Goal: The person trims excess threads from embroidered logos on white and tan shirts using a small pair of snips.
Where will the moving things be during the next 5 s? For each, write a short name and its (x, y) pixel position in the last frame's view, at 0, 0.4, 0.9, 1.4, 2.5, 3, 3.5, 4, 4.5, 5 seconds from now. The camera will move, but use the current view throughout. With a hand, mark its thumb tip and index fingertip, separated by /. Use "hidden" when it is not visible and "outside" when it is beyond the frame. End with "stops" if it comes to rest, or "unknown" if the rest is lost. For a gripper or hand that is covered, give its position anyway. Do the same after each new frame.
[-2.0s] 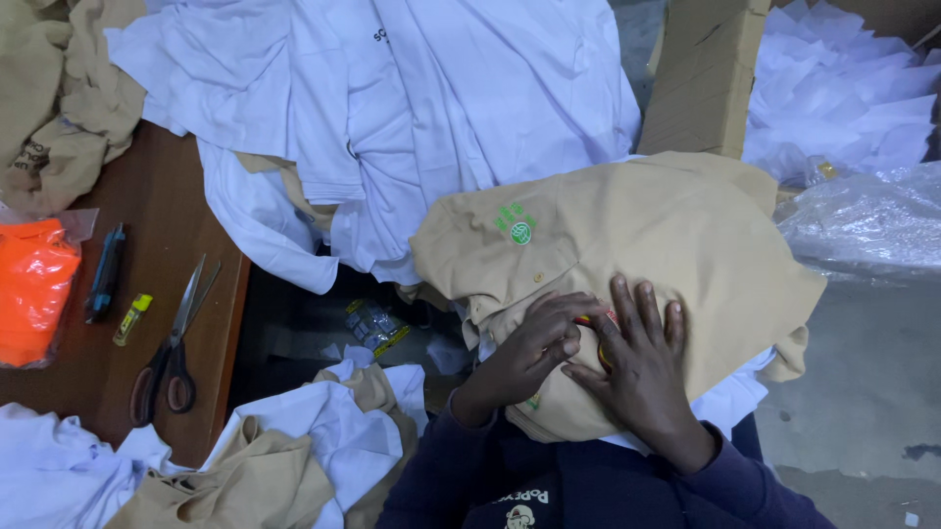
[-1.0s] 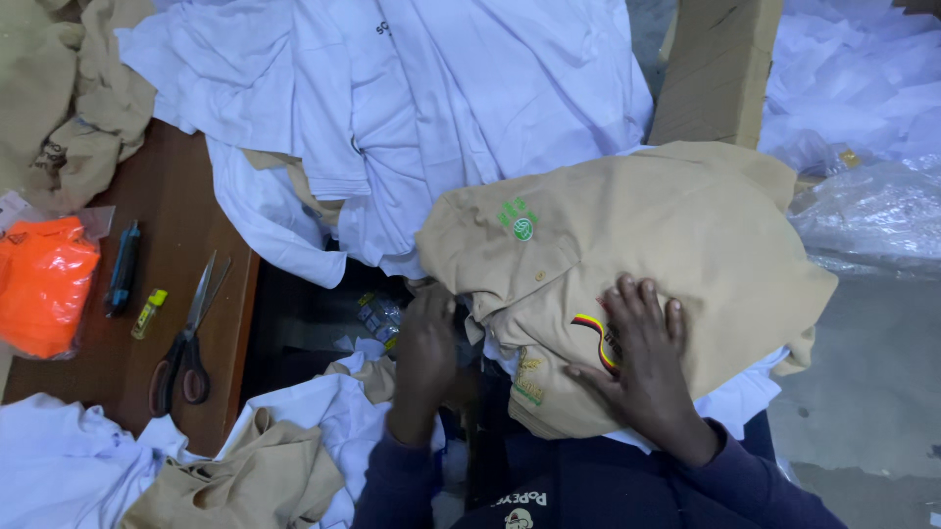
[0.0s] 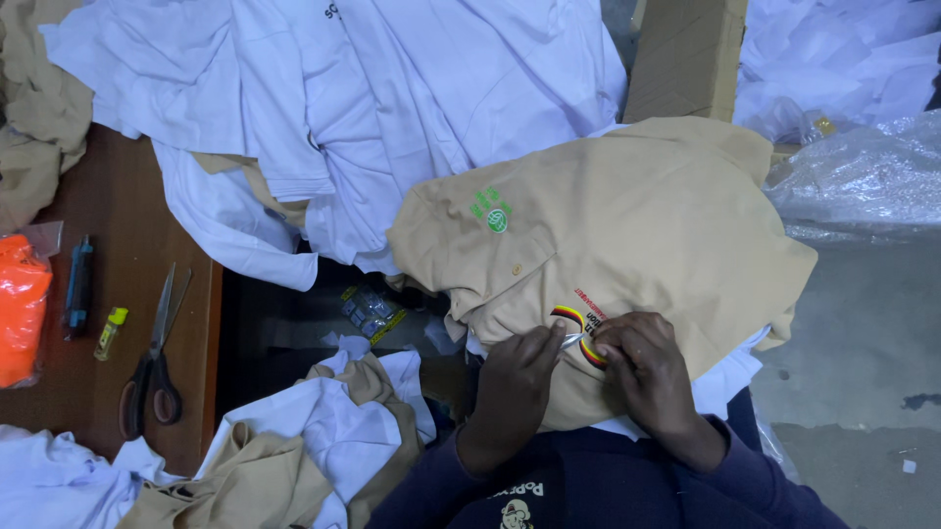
small thread snips: (569, 341) (610, 388) (645, 460) (578, 351) (584, 334) (586, 334) (589, 333) (623, 354) stops
left hand: (558, 355)/(564, 323) (630, 426)/(615, 355) (625, 440)/(660, 419) (582, 361)/(585, 326) (586, 349)/(599, 319) (580, 347)/(590, 318) (587, 338)/(595, 315) (621, 367)/(619, 329) stops
right hand: (603, 345)/(598, 350) (748, 366)/(706, 387) (643, 417)/(639, 376) (647, 373)/(642, 341) (667, 354)/(648, 340) (662, 365)/(648, 343) (659, 372)/(650, 342) (666, 365)/(654, 341) (669, 365)/(659, 342) (658, 338)/(647, 332)

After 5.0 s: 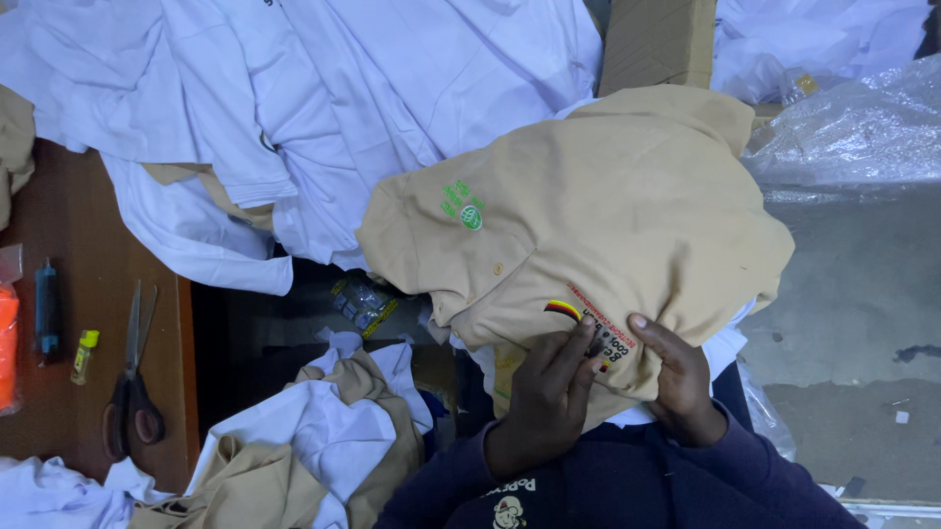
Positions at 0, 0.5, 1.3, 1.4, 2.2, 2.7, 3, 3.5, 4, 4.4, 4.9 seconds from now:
small thread snips: (595, 347) (599, 345) (600, 338) (602, 339) (587, 344) (589, 370) (591, 368) (593, 369) (600, 361) (595, 360) (589, 365)
left hand: (590, 360)/(590, 319) (594, 362)/(590, 321) (580, 349)/(595, 325) (591, 347)/(597, 323) (591, 357)/(587, 323) (587, 385)/(587, 350) (588, 384)/(588, 349) (590, 385)/(592, 350) (587, 372)/(599, 349) (580, 374)/(586, 347) (587, 375)/(587, 343)
right hand: (638, 323)/(628, 316) (633, 352)/(637, 325) (629, 359)/(635, 328) (635, 352)/(637, 325) (636, 346)/(636, 315) (640, 360)/(643, 327) (639, 357)/(640, 329) (644, 353)/(639, 330) (637, 327)/(602, 326) (637, 329)/(614, 327) (639, 330)/(618, 323)

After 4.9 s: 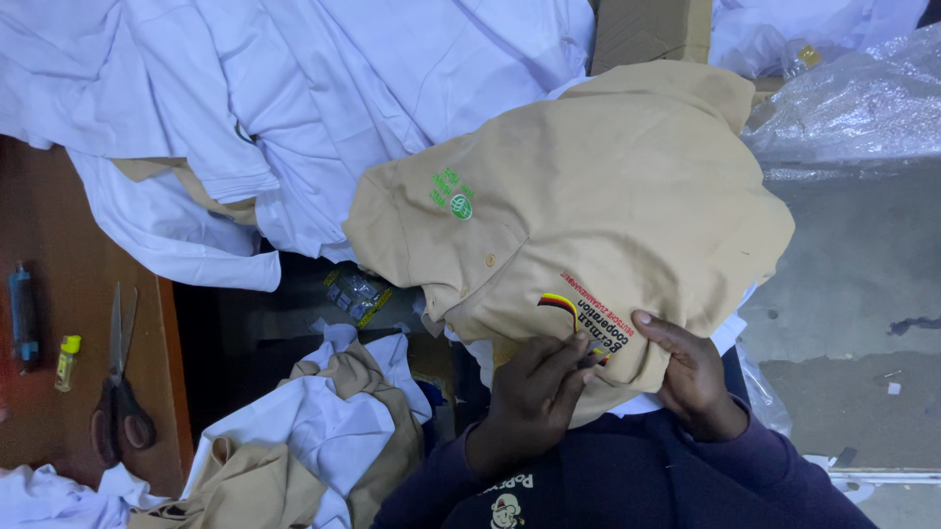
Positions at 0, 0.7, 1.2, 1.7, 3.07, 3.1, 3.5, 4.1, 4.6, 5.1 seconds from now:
tan polo shirt with embroidered logos: (578, 225) (577, 226) (577, 227) (578, 227) (581, 198) (582, 197) (561, 208) (561, 195) (569, 188) (571, 188)
small thread snips: (588, 360) (587, 361) (594, 361) (590, 361) hidden hidden (545, 236) (549, 232) (547, 303) (536, 290)
left hand: (585, 370)/(585, 338) (583, 371)/(587, 337) (590, 372)/(589, 338) (587, 374)/(588, 339) (576, 236)/(599, 193) (580, 238)/(603, 195) (541, 251)/(556, 227) (543, 238)/(555, 204) (568, 292)/(570, 273) (555, 280)/(558, 284)
right hand: (638, 319)/(616, 312) (640, 320)/(624, 320) (639, 323)/(612, 319) (639, 323)/(617, 320) (615, 340)/(626, 307) (629, 325)/(633, 306) (685, 261)/(648, 230) (628, 293)/(618, 273) (607, 294)/(599, 264) (617, 290)/(675, 251)

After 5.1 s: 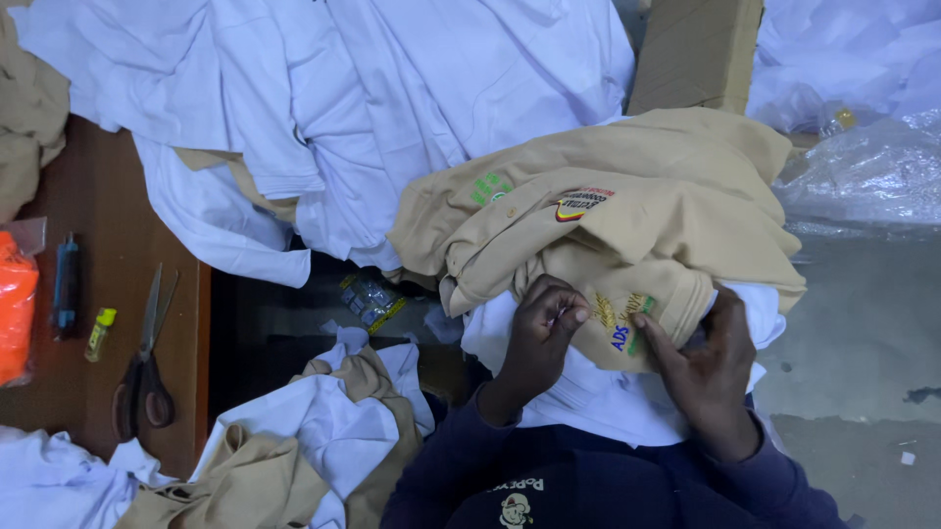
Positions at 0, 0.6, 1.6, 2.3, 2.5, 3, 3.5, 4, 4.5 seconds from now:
small thread snips: (563, 313) (571, 310) (594, 301) (583, 309) (588, 301) (594, 261) (611, 243) (598, 321) (594, 329)
left hand: (583, 305)/(585, 309) (590, 304)/(594, 303) (584, 319)/(596, 291) (586, 320)/(580, 283) (599, 312)/(590, 267) (606, 273)/(598, 228) (609, 265)/(610, 224) (589, 342)/(593, 315) (587, 346)/(591, 322)
right hand: (641, 320)/(701, 287) (601, 307)/(601, 305) (616, 305)/(616, 303) (743, 314)/(712, 314) (661, 325)/(697, 296) (724, 325)/(721, 316) (637, 327)/(634, 289) (659, 319)/(652, 283) (663, 318)/(652, 283)

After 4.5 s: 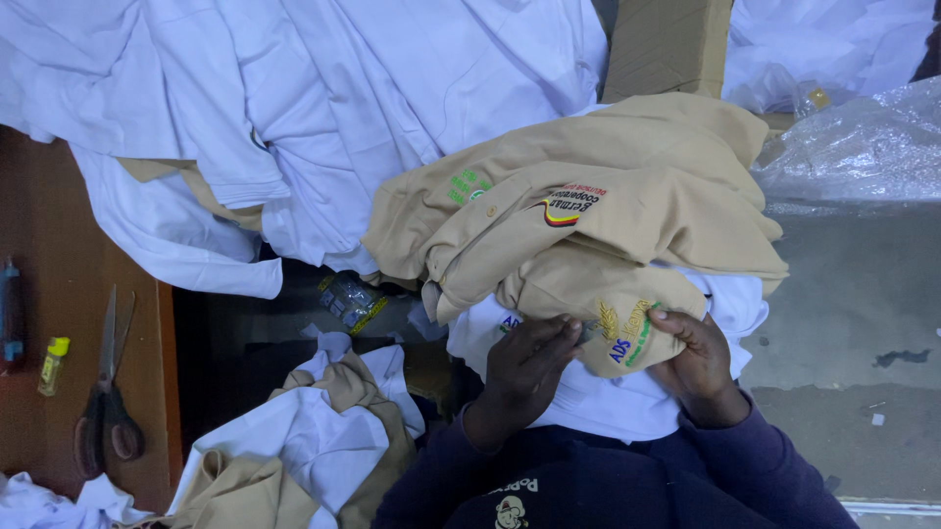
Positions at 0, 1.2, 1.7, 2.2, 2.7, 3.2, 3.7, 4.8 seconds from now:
left hand: (580, 349)/(584, 325) (578, 336)/(588, 316) (572, 344)/(584, 325) (578, 340)/(593, 330) (574, 335)/(593, 325) (577, 347)/(598, 335) stops

